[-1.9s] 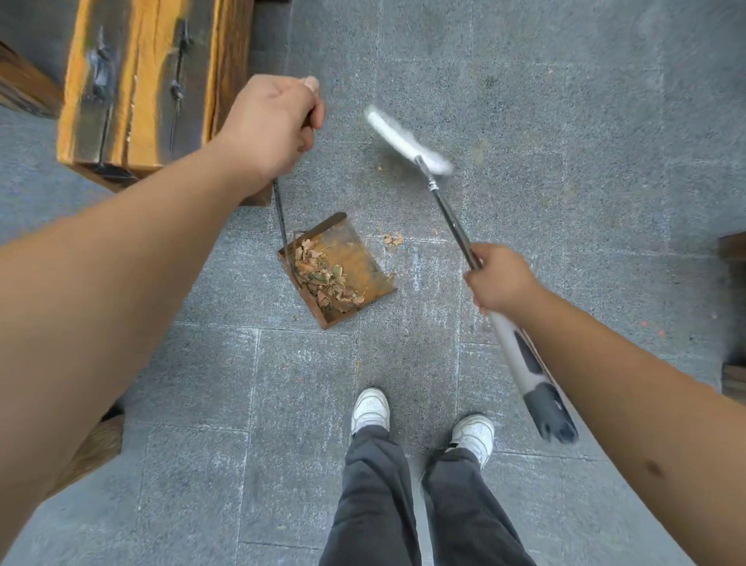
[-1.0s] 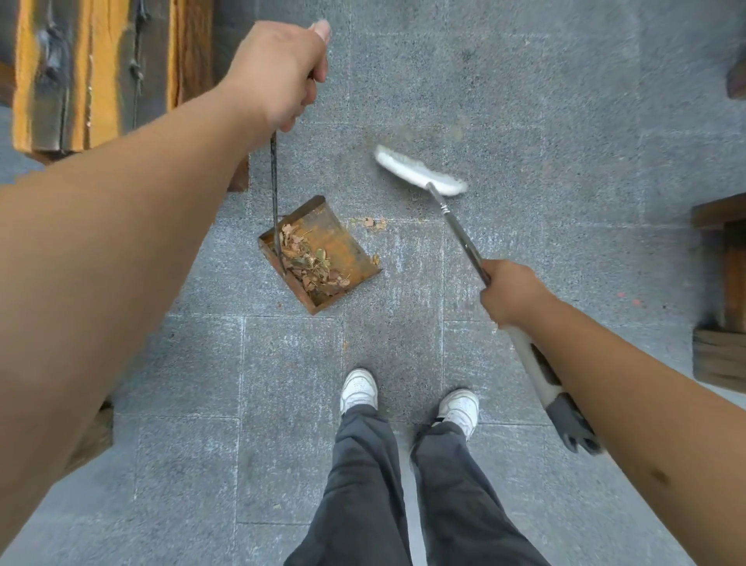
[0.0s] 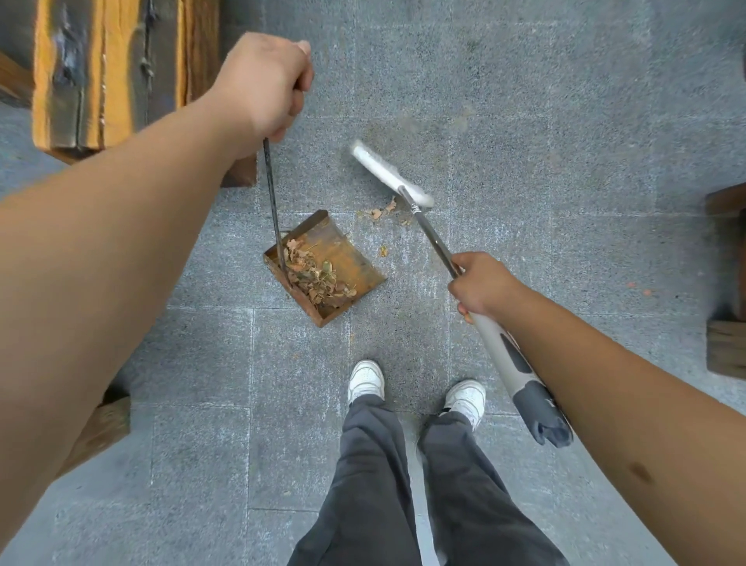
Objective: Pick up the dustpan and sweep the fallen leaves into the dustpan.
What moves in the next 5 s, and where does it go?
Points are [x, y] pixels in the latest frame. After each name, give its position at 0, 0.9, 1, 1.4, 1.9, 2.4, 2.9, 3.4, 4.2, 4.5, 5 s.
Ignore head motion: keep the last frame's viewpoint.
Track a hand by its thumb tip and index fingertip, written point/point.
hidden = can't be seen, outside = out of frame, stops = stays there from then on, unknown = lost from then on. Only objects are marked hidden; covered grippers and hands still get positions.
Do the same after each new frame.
white broom with metal handle: [431, 237] [403, 253] [389, 276] [394, 273] [397, 318] [401, 287] [419, 266] [373, 224] [421, 249] [387, 300] [417, 268]
rusty long-handled metal dustpan: [323, 267] [318, 265] [317, 267] [315, 268] [312, 272] [314, 271] [310, 272] [250, 289] [263, 276] stops
pile of dry fallen leaves: [315, 275] [315, 275] [315, 275] [315, 275] [315, 275] [315, 275] [315, 275] [226, 299] [245, 284] [247, 279] [249, 286]
left hand: [304, 50]/[305, 95] [315, 70]/[312, 73] [316, 70]/[312, 75] [297, 73]/[298, 76] [294, 79]/[295, 83] [312, 80]/[310, 88] [273, 86]/[271, 95] [111, 141]/[131, 179] [193, 107]/[192, 123] [261, 104]/[245, 109] [250, 96]/[243, 122]
right hand: [456, 288]/[447, 262] [432, 300]/[418, 269] [417, 319]/[402, 286] [429, 332]/[420, 296] [435, 383]/[423, 345] [424, 340]/[416, 306] [455, 332]/[448, 292] [414, 262]/[401, 251] [466, 303]/[450, 283] [442, 361]/[415, 327] [462, 333]/[443, 292]

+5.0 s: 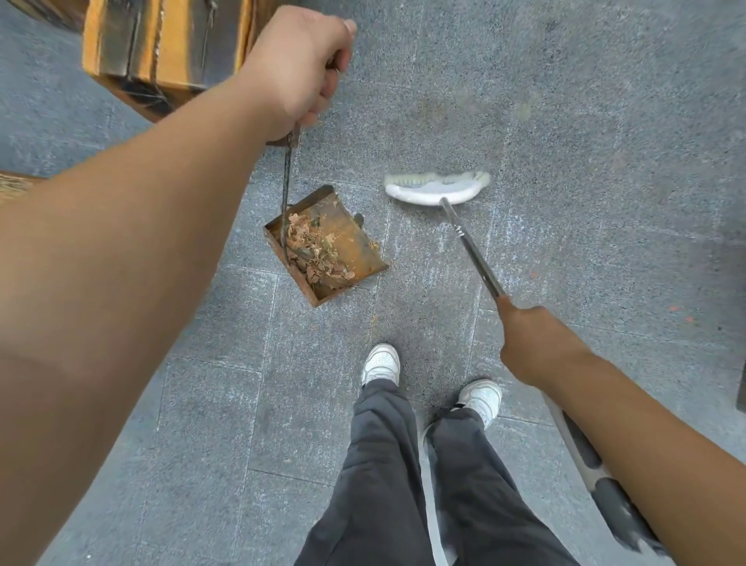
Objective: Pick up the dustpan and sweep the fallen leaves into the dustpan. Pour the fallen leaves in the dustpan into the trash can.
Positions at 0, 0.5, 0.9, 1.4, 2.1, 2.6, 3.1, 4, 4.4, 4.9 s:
white broom with metal handle: [478, 259] [464, 308] [474, 280] [465, 283] [429, 314] [421, 365] [450, 336] [551, 416] outside hidden
rusty long-handled metal dustpan: [324, 245] [324, 251] [330, 274] [324, 338] [294, 351] [287, 354] [299, 351] [358, 349] hidden hidden
pile of dry fallen leaves: [315, 252] [316, 256] [318, 268] [321, 322] [309, 331] [306, 335] [313, 332] [349, 304] [608, 4] outside
left hand: [347, 36]/[336, 66] [350, 57]/[341, 78] [283, 138]/[285, 143] [243, 176]/[244, 180] [187, 204]/[183, 210] [211, 192]/[203, 202] [225, 185]/[221, 200] [246, 148]/[227, 152] unknown
right hand: [519, 336]/[501, 289] [519, 398]/[495, 340] [530, 354]/[499, 313] [511, 343]/[493, 314] [485, 382]/[455, 341] [495, 433]/[455, 389] [499, 407]/[473, 366] outside/[588, 494] unknown

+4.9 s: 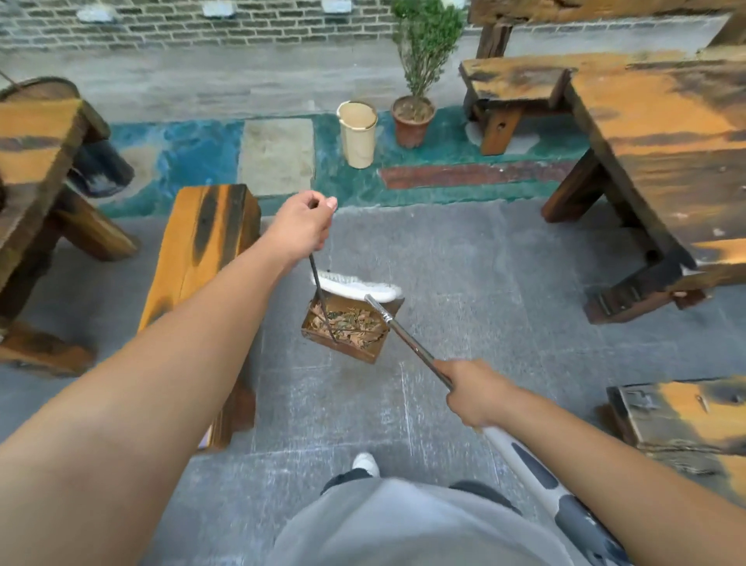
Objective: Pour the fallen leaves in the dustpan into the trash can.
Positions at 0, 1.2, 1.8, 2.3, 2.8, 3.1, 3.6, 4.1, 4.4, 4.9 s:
white broom with metal handle: [410, 340] [388, 56] [377, 9] [371, 12] [363, 14] [357, 15] [360, 32] [359, 39] [362, 40] [361, 26]
rusty long-handled metal dustpan: [350, 320] [354, 28] outside outside outside stops
pile of dry fallen leaves: [349, 324] [352, 21] outside outside outside outside outside outside outside outside
left hand: [331, 201]/[325, 213] outside outside outside outside outside outside outside outside outside
right hand: [460, 391]/[435, 378] [412, 68]/[401, 73] [394, 19]/[383, 19] [381, 20]/[376, 27] [368, 24]/[369, 30] [360, 27]/[362, 33] [366, 40]/[367, 47] [363, 49]/[365, 54] [364, 48]/[367, 55] [362, 33]/[365, 41]

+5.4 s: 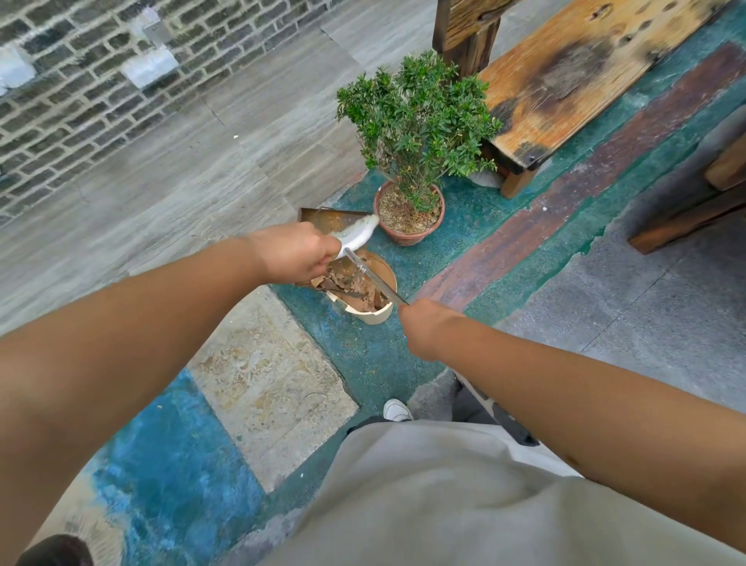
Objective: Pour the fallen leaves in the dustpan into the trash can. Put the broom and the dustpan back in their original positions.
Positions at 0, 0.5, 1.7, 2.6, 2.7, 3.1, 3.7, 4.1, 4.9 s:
white broom with metal handle: [375, 278] [425, 308] [387, 280] [423, 289] [406, 275] [407, 302] [444, 305] [437, 321] [591, 353]
rusty long-handled metal dustpan: [336, 256] [339, 259] [328, 257] [316, 248] [315, 248] [322, 249] [321, 252] [326, 283] [510, 330]
pile of dry fallen leaves: [347, 284] [358, 300] [366, 294] [366, 294] [366, 294] [366, 294] [366, 294] hidden hidden
left hand: [322, 259]/[315, 264] [327, 262]/[320, 267] [314, 252]/[307, 253] [298, 233]/[290, 234] [297, 230]/[292, 230] [312, 236]/[306, 234] [284, 195]/[280, 192] [278, 186]/[266, 186] [570, 249]/[562, 240]
right hand: [421, 328]/[413, 320] [479, 355]/[464, 338] [431, 327]/[421, 315] [478, 334]/[452, 315] [453, 320]/[434, 303] [449, 343]/[441, 334] [503, 355]/[476, 335] [497, 369]/[476, 351] [629, 389]/[630, 393]

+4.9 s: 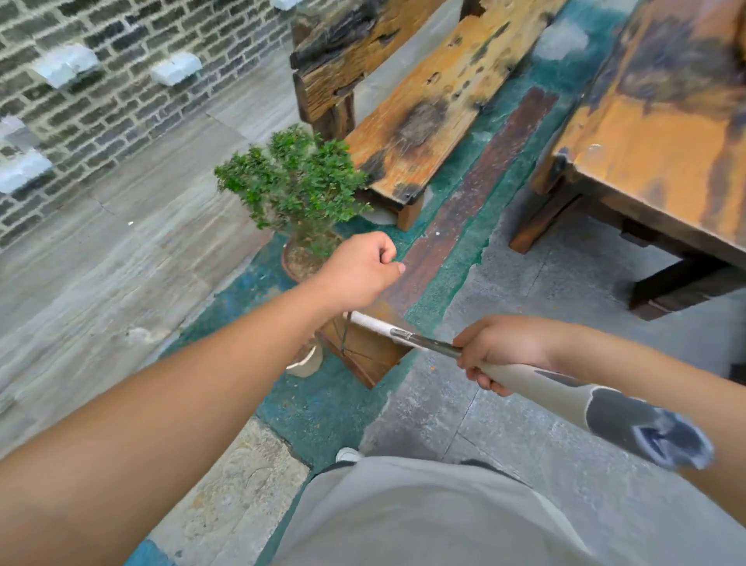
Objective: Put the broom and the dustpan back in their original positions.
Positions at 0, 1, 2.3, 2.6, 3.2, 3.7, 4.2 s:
white broom with metal handle: [434, 345] outside outside outside outside outside outside
rusty long-handled metal dustpan: [367, 344] outside outside outside outside outside outside
left hand: [398, 267]/[382, 262] outside outside outside outside outside outside
right hand: [466, 367]/[466, 370] outside outside outside outside outside outside

